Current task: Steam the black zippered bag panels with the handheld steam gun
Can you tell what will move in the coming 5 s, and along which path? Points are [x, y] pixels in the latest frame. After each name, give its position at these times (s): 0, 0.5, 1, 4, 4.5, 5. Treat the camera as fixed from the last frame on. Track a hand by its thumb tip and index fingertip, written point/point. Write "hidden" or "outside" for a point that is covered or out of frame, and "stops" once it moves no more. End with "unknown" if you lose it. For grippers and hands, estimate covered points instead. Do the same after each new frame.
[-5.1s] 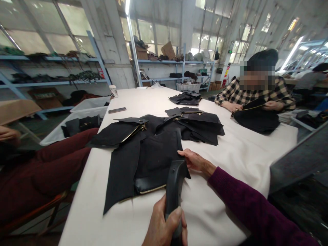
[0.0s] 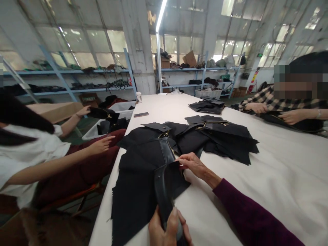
black handheld steam gun: hidden [166, 199] [168, 201] hidden hidden [179, 207]
black zippered bag panel: [145, 179] [147, 176] [147, 179] [159, 202] [151, 206] [148, 208]
right hand: [178, 161]/[176, 165] [185, 163]/[185, 166] [183, 179]/[187, 178] [198, 186]/[189, 170] [196, 184]/[187, 166] [193, 182]/[186, 161]

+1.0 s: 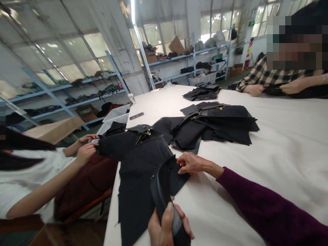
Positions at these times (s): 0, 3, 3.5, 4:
black handheld steam gun: [164, 198] hidden hidden [173, 203]
black zippered bag panel: [145, 179] [151, 202] [145, 206] [147, 208]
right hand: [181, 172]/[185, 170] [190, 179]/[179, 164] [189, 176]/[179, 160] [187, 175]/[179, 155]

